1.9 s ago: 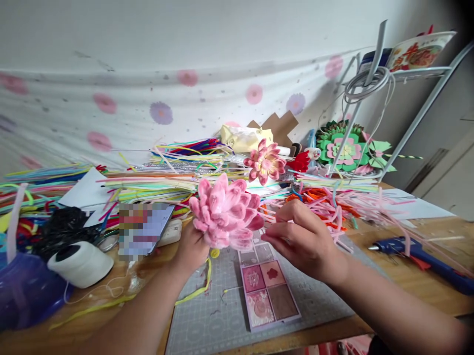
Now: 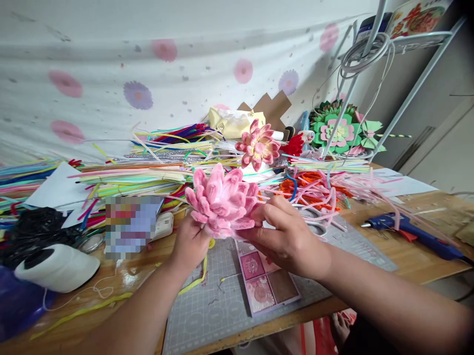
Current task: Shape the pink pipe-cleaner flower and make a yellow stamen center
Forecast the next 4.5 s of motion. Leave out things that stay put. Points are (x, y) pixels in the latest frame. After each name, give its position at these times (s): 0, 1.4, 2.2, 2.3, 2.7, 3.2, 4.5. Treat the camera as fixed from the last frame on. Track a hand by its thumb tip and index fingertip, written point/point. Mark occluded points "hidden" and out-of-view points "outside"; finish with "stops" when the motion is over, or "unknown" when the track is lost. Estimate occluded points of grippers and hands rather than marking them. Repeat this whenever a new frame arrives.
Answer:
pink pipe-cleaner flower: (221, 203) (214, 197) (225, 198) (225, 197) (224, 197) (225, 195) (208, 198)
left hand: (221, 217)/(220, 215) (212, 208)/(214, 208) (222, 212)/(222, 210) (224, 214)/(223, 209) (224, 216)/(223, 214) (221, 213)/(216, 225) (209, 221)/(198, 226)
right hand: (248, 234)/(242, 233) (256, 328)/(258, 291) (242, 230)/(240, 229) (242, 225)/(241, 225) (237, 223)/(240, 227) (238, 216)/(244, 219) (249, 253)/(251, 238)

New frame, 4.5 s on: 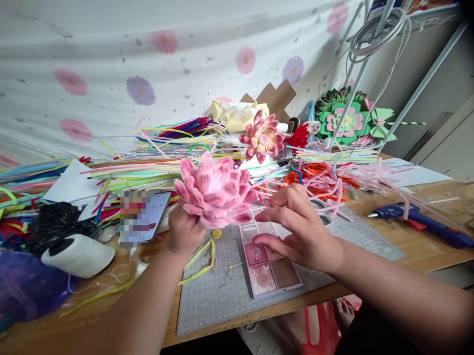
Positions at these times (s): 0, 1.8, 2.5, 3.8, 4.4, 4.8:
pink pipe-cleaner flower: (215, 191) (218, 188) (225, 188) (230, 193) (228, 191) (231, 192)
left hand: (216, 213)/(206, 219) (219, 212)/(205, 218) (218, 202)/(214, 212) (225, 201)/(215, 221) (224, 197)/(221, 211) (221, 200)/(218, 216)
right hand: (256, 242)/(257, 228) (254, 239)/(259, 226) (259, 304)/(256, 273) (252, 224)/(238, 207) (266, 281)/(265, 260) (265, 303)/(263, 273)

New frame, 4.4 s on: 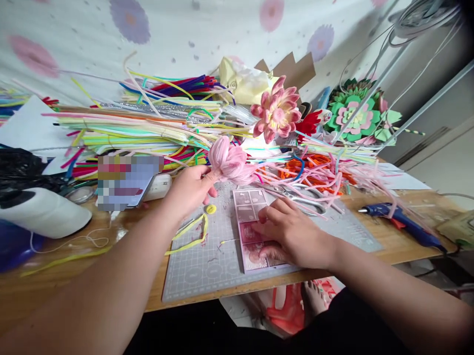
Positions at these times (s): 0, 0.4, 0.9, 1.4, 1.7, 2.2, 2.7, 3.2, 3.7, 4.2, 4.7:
pink pipe-cleaner flower: (230, 161) (233, 163) (242, 171) (239, 171) (240, 172) (241, 178) (240, 175) (241, 179) (244, 181) (244, 181) (240, 178)
left hand: (225, 167)/(218, 182) (221, 169)/(214, 187) (229, 176)/(220, 195) (229, 177)/(218, 198) (229, 177)/(218, 198) (229, 184)/(219, 199) (226, 180)/(215, 196) (226, 181)/(215, 194) (230, 185)/(221, 197) (231, 186)/(220, 200) (229, 182)/(216, 196)
right hand: (257, 255)/(257, 235) (256, 273)/(254, 246) (255, 223)/(250, 177) (246, 210)/(241, 175) (247, 207)/(246, 169) (258, 186)/(248, 182) (260, 206)/(259, 201) (255, 266)/(252, 240) (262, 196)/(251, 185) (257, 197)/(253, 192) (257, 235)/(253, 222)

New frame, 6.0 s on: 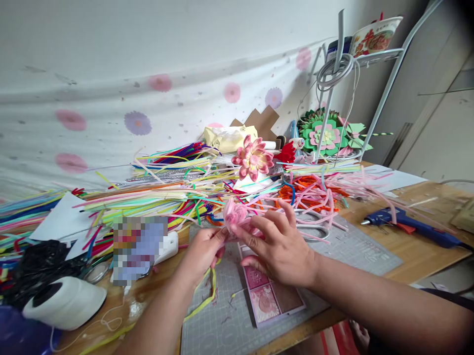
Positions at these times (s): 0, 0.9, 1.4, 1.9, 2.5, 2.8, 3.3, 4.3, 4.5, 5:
pink pipe-cleaner flower: (237, 217) (235, 215) (242, 220) (238, 217) (234, 212) (235, 214) (236, 213) (232, 212) (232, 213) (230, 209)
left hand: (231, 225)/(228, 245) (228, 222)/(222, 240) (233, 229)/(226, 244) (227, 226)/(223, 236) (224, 224)/(222, 232) (228, 223)/(225, 233) (226, 220)/(223, 236) (225, 221)/(221, 237) (225, 221)/(222, 239) (220, 218)/(216, 233)
right hand: (242, 257)/(233, 223) (270, 314)/(260, 281) (262, 244)/(252, 225) (274, 265)/(264, 247) (267, 306)/(273, 291) (268, 255)/(255, 228) (264, 250)/(252, 228) (253, 247)/(241, 216) (248, 243)/(239, 212) (266, 302)/(254, 269)

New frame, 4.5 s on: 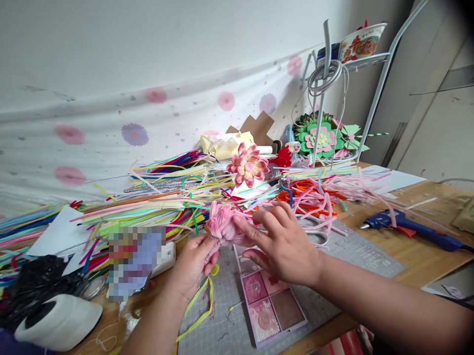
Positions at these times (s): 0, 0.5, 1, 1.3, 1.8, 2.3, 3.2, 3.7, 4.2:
left hand: (220, 233)/(218, 251) (216, 230)/(212, 246) (217, 231)/(214, 247) (222, 234)/(218, 249) (222, 235)/(220, 248) (219, 232)/(218, 242) (223, 239)/(219, 236) (218, 234)/(214, 234) (219, 236)/(214, 238)
right hand: (244, 257)/(233, 224) (264, 319)/(252, 282) outside/(247, 302) (260, 273)/(245, 241) (253, 269)/(238, 239) (260, 345)/(256, 307) (255, 267)/(245, 240) (265, 332)/(257, 289) (267, 343)/(255, 304)

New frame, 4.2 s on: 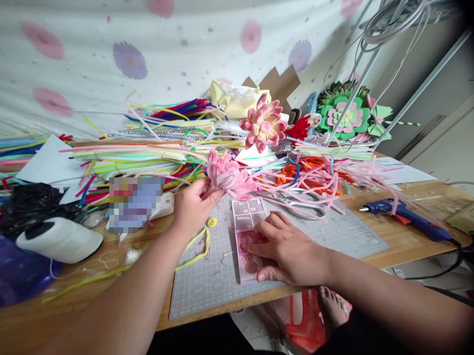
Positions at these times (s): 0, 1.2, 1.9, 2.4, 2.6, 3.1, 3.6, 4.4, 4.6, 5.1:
pink pipe-cleaner flower: (230, 177) (234, 184) (234, 181) (234, 180) (234, 184) (237, 189) (240, 190) (239, 188) (241, 190) (240, 193)
left hand: (222, 193)/(216, 195) (227, 197)/(225, 192) (226, 195)/(224, 190) (226, 195)/(223, 193) (223, 195)/(222, 195) (228, 198)/(224, 204) (230, 200)/(224, 207) (228, 202)/(222, 201) (226, 201)/(221, 196) (226, 200)/(223, 195)
right hand: (257, 284)/(248, 255) (253, 222)/(249, 183) (250, 280)/(244, 240) (247, 297)/(243, 257) (254, 286)/(250, 256) (265, 248)/(254, 188) (265, 241)/(255, 186) (276, 220)/(266, 207) (258, 273)/(250, 241) (251, 284)/(253, 260)

